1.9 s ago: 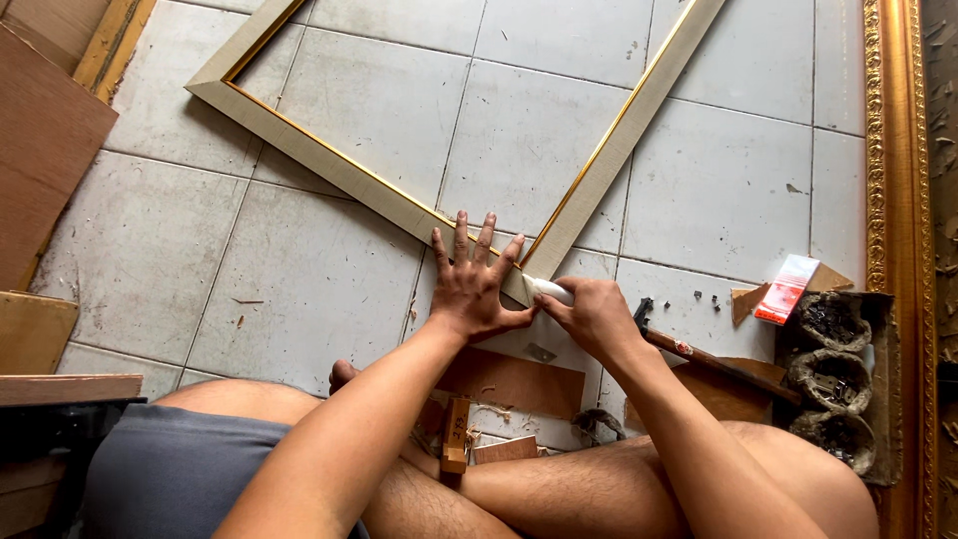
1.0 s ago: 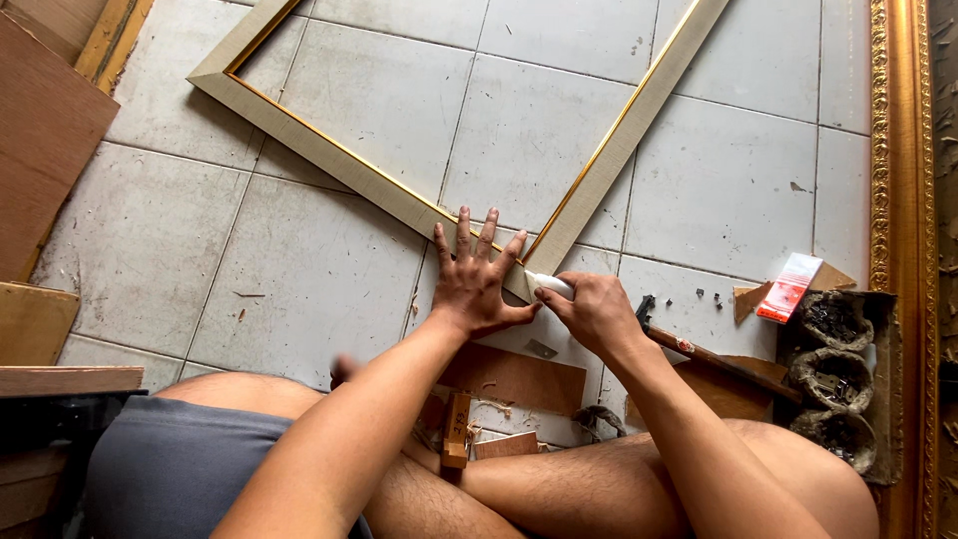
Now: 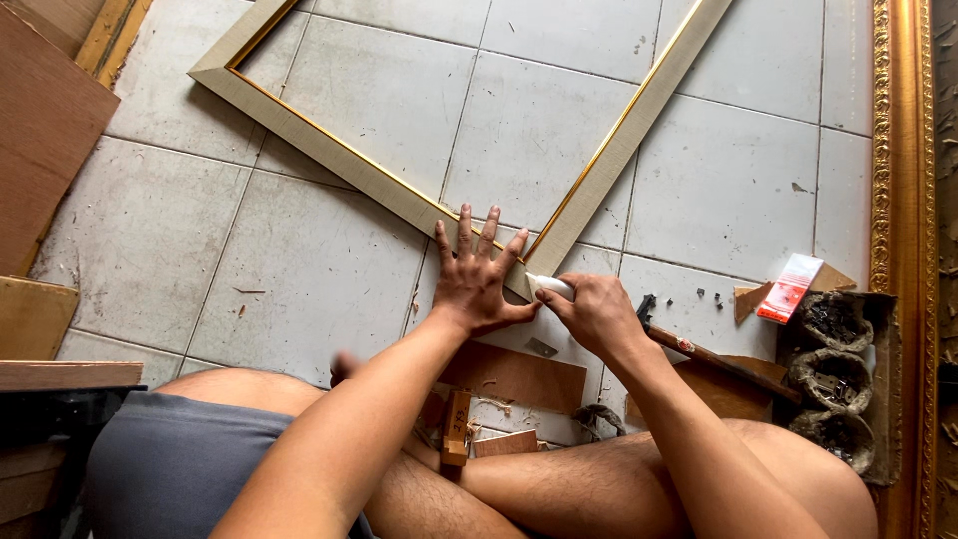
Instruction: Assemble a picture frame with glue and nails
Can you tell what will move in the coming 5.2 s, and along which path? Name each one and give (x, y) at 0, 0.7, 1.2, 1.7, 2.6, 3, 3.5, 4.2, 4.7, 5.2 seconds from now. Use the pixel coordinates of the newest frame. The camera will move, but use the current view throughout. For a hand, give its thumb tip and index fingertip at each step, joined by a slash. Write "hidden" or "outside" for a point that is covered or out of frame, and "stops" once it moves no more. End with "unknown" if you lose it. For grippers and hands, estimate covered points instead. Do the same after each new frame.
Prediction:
small white glue bottle: (552, 286) (553, 292) (557, 300) (559, 304) (562, 307) (653, 247) stops
gray rag: (599, 418) (599, 418) (599, 418) (599, 418) (599, 418) (599, 418) (587, 417) (544, 261) (537, 269) (552, 269)
right hand: (540, 291)/(548, 294) (542, 298)/(552, 305) (546, 309)/(555, 313) (549, 314)/(557, 319) (552, 320)/(558, 323) (634, 258)/(638, 238) (590, 418)/(593, 402) (523, 265)/(531, 257) (522, 272)/(525, 266) (532, 264)/(539, 260)

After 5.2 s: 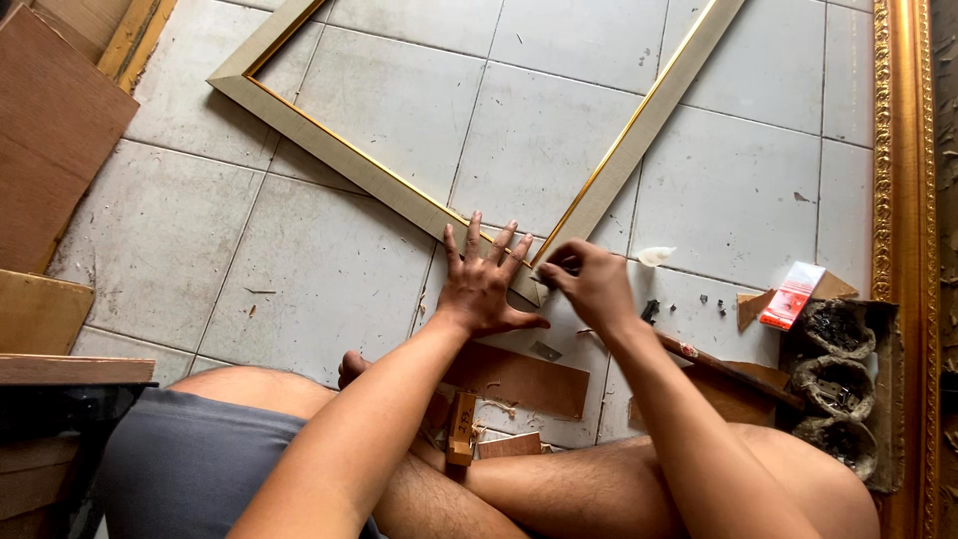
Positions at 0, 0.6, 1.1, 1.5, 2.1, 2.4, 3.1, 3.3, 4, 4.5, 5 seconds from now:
picture frame: (465, 127) (467, 130) (466, 129) (470, 134) (478, 118) (483, 114) (505, 59) (505, 59) (505, 59) (505, 59) (501, 45)
gray rag: (557, 274) (588, 336) (588, 354) (589, 354) (594, 334) (594, 344) (632, 339) stops
left hand: (545, 326)/(531, 239) (540, 321)/(532, 239) (542, 323)/(534, 239) (541, 323)/(535, 241) (531, 307)/(524, 259) (532, 310)/(527, 258) (513, 398)/(497, 357) (520, 412)/(503, 359) (524, 397)/(524, 343) (522, 398)/(523, 341) (509, 305)/(512, 249)
right hand: (537, 269)/(544, 265) (548, 261)/(564, 304) (545, 295)/(546, 310) (548, 296)/(549, 311) (540, 263)/(554, 308) (547, 308)/(548, 307) (546, 347)/(539, 299) (546, 363)/(533, 321) (549, 360)/(539, 322) (548, 361)/(538, 324) (555, 302)/(553, 287)

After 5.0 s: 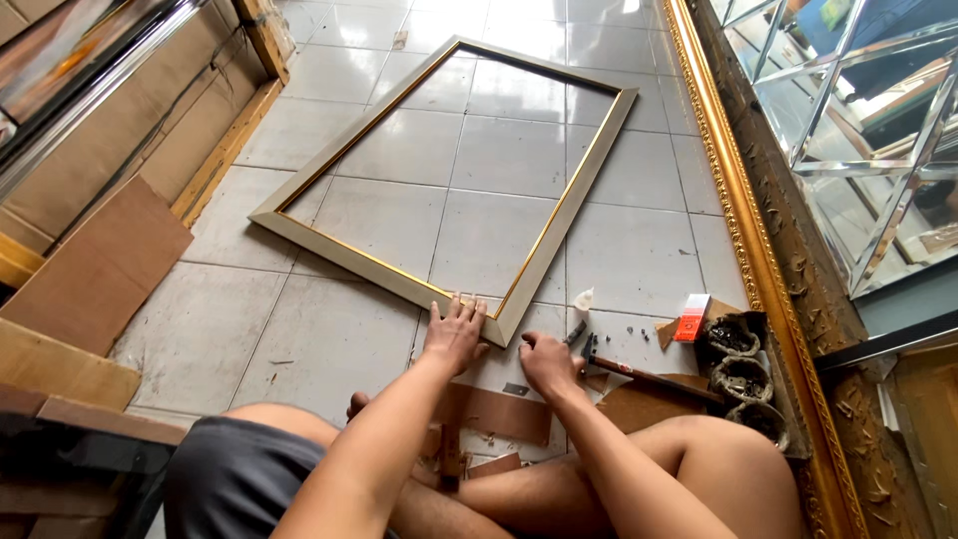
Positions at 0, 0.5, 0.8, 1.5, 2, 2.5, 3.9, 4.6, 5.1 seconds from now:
picture frame: (457, 172) (483, 151) (501, 122) outside outside (470, 39) (476, 181) (489, 181) (493, 192)
small white glue bottle: (584, 299) (584, 299) (584, 299) (584, 299) (584, 299) (584, 299) (583, 306) (532, 345) (523, 340)
left hand: (485, 348)/(482, 306) (532, 314)/(515, 287) (571, 269)/(561, 240) outside outside (492, 23)/(455, 28) (490, 323)/(469, 312) (494, 346)/(509, 312) (499, 357)/(509, 315)
right hand: (521, 344)/(519, 336) (538, 300)/(558, 301) (576, 246)/(599, 246) outside outside (519, 79)/(515, 57) (582, 311)/(587, 302) (517, 354)/(520, 349) (513, 346)/(511, 363)

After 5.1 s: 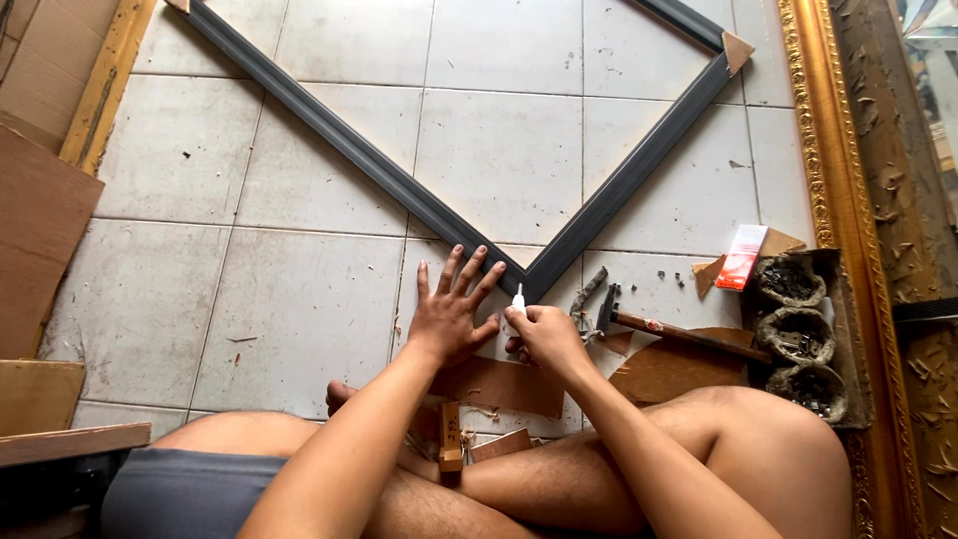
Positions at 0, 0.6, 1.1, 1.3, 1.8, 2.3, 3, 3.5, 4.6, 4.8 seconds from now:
picture frame: (472, 97) (474, 104) (474, 103) (473, 104) (473, 110) stops
small white glue bottle: (519, 302) (525, 300) (526, 306) (527, 309) (530, 334) (637, 244) stops
gray rag: (588, 295) (588, 295) (588, 295) (588, 295) (588, 295) (588, 295) (555, 312) (533, 306) (551, 416) (551, 416)
left hand: (492, 319)/(502, 266) (497, 317)/(502, 268) (497, 316)/(503, 267) (497, 317)/(503, 268) (497, 318)/(503, 269) (497, 317)/(503, 269) (498, 318)/(503, 270) (499, 316)/(503, 269) (513, 299)/(516, 254) (515, 301)/(519, 256)
right hand: (507, 309)/(506, 327) (516, 304)/(516, 325) (515, 313)/(517, 329) (517, 315)/(519, 330) (521, 334)/(522, 348) (626, 251)/(634, 240) (542, 281)/(544, 272) (527, 307)/(531, 310) (545, 287)/(530, 265) (545, 291)/(529, 267)

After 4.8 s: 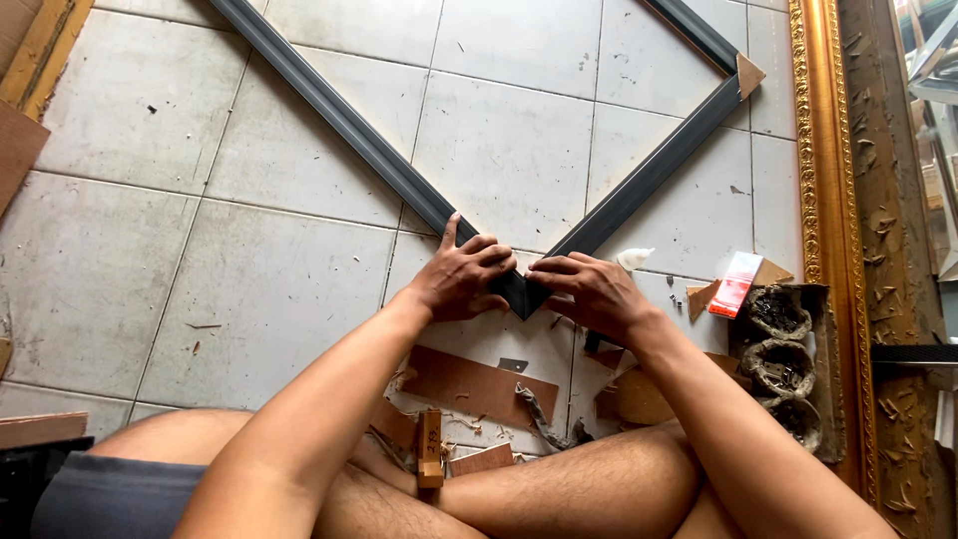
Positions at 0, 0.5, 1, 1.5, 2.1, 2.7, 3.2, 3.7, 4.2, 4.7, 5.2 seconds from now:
picture frame: (491, 105) (475, 89) (464, 75) (464, 75) (464, 75) (464, 75) (481, 73) (488, 85) (469, 78) (475, 80) (476, 89)
rectangular plywood strip: (481, 389) (481, 389) (481, 389) (464, 395) (462, 379) (489, 357) (473, 384) (473, 384) (478, 379) (487, 324) (493, 326)
left hand: (508, 309)/(517, 263) (496, 303)/(508, 254) (427, 377)/(431, 349) (443, 355)/(442, 324) (453, 325)/(452, 308) (473, 310)/(488, 282) (461, 276)/(497, 249) (453, 282)/(489, 254) (446, 266)/(475, 250) (441, 306)/(479, 273) (453, 370)/(464, 344)
right hand: (543, 302)/(529, 276) (562, 305)/(542, 271) (514, 368)/(519, 366) (500, 420)/(510, 385) (497, 394)/(492, 378) (527, 394)/(534, 343) (536, 333)/(530, 324) (558, 301)/(529, 293) (520, 403)/(526, 349) (514, 343)/(534, 300) (518, 341)/(540, 295)

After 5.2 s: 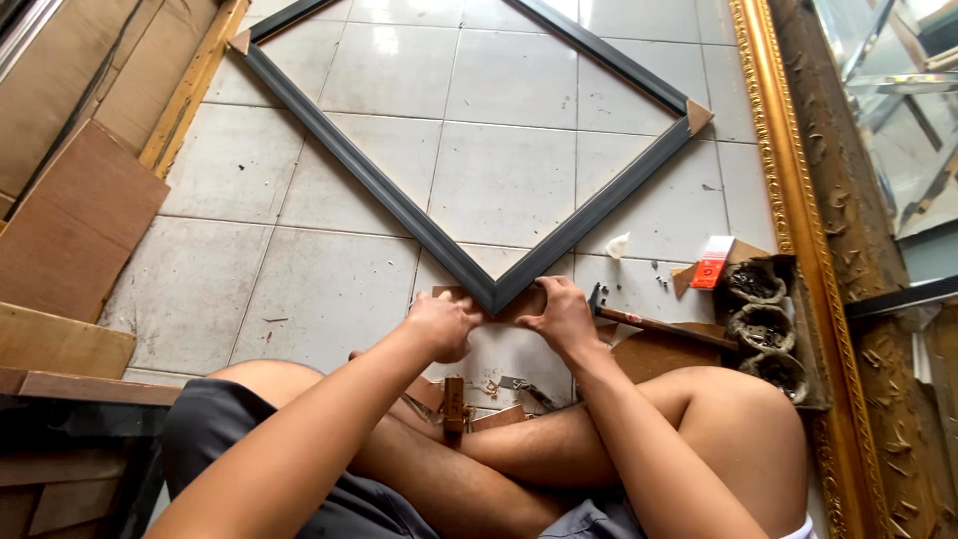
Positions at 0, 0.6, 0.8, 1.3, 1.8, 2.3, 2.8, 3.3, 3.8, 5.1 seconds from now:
picture frame: (470, 124) (449, 128) (450, 125) (465, 128) (468, 132) (463, 125) (459, 128) stops
hammer with wooden handle: (656, 325) (656, 325) (656, 325) (656, 325) (656, 325) (656, 325) (606, 301) (527, 297) (525, 291) (513, 284)
small metal V-nail: (618, 286) (615, 285) (606, 270) (487, 280) (488, 282) stops
left hand: (467, 342)/(476, 326) (483, 361)/(490, 315) (484, 357)/(491, 315) (484, 354)/(487, 310) (490, 360)/(486, 310) (492, 359)/(487, 311) (488, 353)/(489, 304) (487, 356)/(488, 308) (489, 361)/(487, 309) (488, 367)/(485, 310)
right hand: (520, 320)/(537, 282) (614, 289)/(619, 280) (606, 271)/(609, 264) (498, 283)/(484, 274) (493, 286)/(490, 246) (536, 273)/(538, 251) (575, 297)/(582, 293) (522, 298)/(509, 261) (523, 301)/(522, 279) (517, 288)/(506, 250)

